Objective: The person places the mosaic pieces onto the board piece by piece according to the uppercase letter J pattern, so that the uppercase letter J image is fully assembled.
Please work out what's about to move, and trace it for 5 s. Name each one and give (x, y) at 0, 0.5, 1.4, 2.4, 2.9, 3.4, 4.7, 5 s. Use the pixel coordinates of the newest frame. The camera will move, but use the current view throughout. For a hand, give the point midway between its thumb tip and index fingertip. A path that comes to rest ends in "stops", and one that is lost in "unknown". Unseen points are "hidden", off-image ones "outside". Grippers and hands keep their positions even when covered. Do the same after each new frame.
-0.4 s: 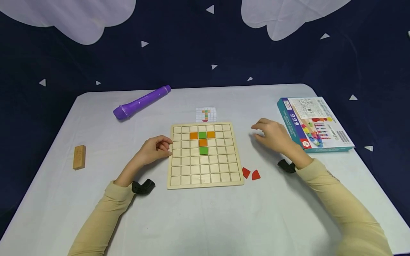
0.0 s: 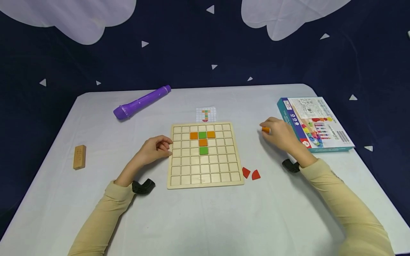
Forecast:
orange square tile: (266, 129) (266, 129) (258, 133) (241, 141) (230, 147) (218, 154) (205, 160) (204, 160)
right hand: (262, 129) (265, 129) (260, 133) (241, 142) (231, 148) (219, 155) (207, 161) (205, 162)

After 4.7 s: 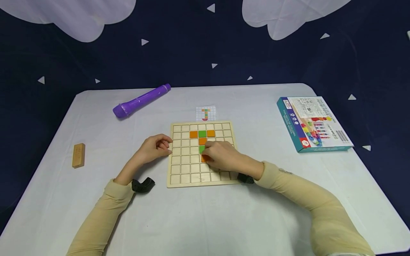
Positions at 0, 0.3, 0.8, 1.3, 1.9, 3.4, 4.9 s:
red quarter-circle tile: (246, 172) (246, 172) (246, 172) (246, 172) (245, 171) (242, 163) (197, 168)
right hand: (207, 160) (205, 161) (216, 152) (234, 157) (245, 170) (243, 166) (202, 171)

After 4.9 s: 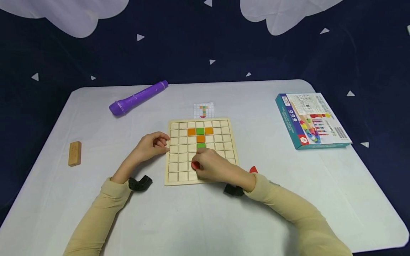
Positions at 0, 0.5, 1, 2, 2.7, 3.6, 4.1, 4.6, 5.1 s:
red quarter-circle tile: (254, 170) (254, 170) (254, 170) (254, 170) (254, 170) (254, 171) (258, 169) (254, 164) (249, 159)
right hand: (200, 169) (196, 169) (196, 168) (216, 154) (235, 159) (253, 171) (255, 174) (250, 167) (246, 161)

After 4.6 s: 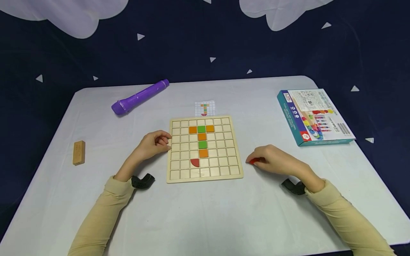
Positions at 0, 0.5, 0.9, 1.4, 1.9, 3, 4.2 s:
red quarter-circle tile: (255, 161) (250, 156) (249, 152) (245, 149) (235, 150) (214, 159) (208, 160)
right hand: (251, 164) (248, 158) (247, 153) (246, 150) (235, 149) (215, 158) (208, 162)

